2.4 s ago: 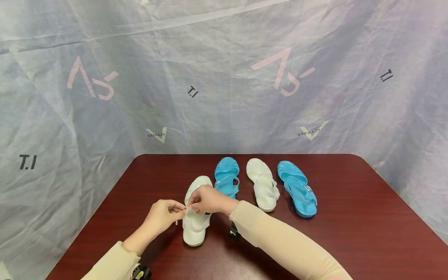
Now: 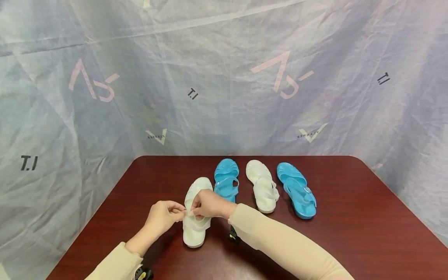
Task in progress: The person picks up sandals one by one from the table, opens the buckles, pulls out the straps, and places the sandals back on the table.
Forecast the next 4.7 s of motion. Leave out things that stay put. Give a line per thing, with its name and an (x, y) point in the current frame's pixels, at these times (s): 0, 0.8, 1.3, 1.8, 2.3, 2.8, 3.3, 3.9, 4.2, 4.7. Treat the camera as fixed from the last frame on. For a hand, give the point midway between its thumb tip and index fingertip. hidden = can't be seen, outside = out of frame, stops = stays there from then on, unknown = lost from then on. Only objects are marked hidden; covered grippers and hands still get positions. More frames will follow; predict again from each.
left hand: (186, 213) (183, 214) (180, 213) (183, 214) (188, 216) (187, 221) (188, 224) (187, 224) (188, 223) (187, 219)
right hand: (192, 215) (197, 215) (207, 211) (208, 190) (210, 197) (205, 215) (201, 222) (198, 222) (200, 222) (198, 219)

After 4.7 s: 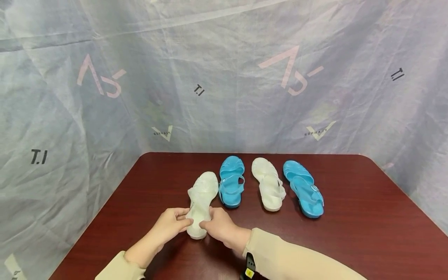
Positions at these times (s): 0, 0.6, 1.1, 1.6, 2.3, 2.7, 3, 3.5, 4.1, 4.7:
white sandal: (202, 204) (201, 200) (201, 197) (201, 195) (203, 191) (203, 188) (203, 187) (203, 186) (204, 185) (204, 182)
left hand: (192, 216) (192, 211) (193, 208) (193, 205) (194, 200) (195, 198) (194, 196) (196, 194) (195, 194) (197, 191)
right hand: (203, 216) (201, 212) (200, 209) (201, 207) (206, 200) (207, 198) (207, 196) (208, 193) (207, 193) (208, 189)

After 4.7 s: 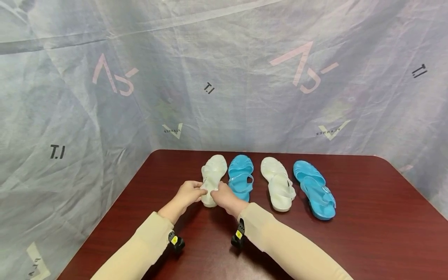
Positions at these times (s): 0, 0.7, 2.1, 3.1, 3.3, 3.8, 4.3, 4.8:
left hand: (206, 188) (207, 184) (206, 178) (213, 168) (217, 167) (228, 165) (236, 169) (235, 176)
right hand: (217, 187) (219, 182) (219, 178) (228, 163) (232, 162) (243, 161) (251, 164) (252, 174)

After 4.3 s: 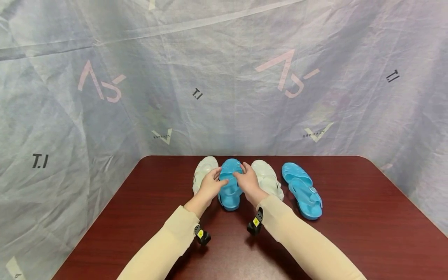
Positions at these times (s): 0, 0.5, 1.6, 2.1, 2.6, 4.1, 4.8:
blue sandal: (230, 184) (231, 184) (233, 184) (235, 186) (235, 187) (237, 193) (237, 196)
left hand: (225, 173) (225, 179) (227, 187) (228, 189) (229, 191) (232, 199) (232, 202)
right hand: (240, 167) (242, 177) (240, 187) (241, 189) (240, 189) (242, 197) unknown

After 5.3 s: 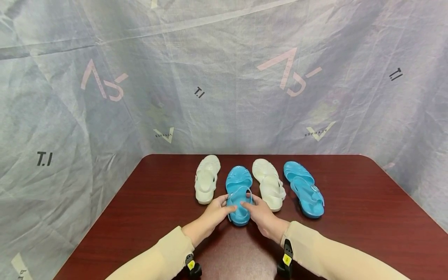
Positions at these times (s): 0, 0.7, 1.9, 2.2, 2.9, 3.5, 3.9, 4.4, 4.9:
blue sandal: (239, 195) (240, 199) (240, 204) (240, 206) (240, 209) stops
left hand: (234, 201) (235, 205) (235, 211) (235, 213) (235, 216) (234, 214) (233, 214) stops
right hand: (244, 199) (245, 202) (245, 209) (246, 210) (246, 213) (244, 202) (240, 199) (228, 201) (229, 211)

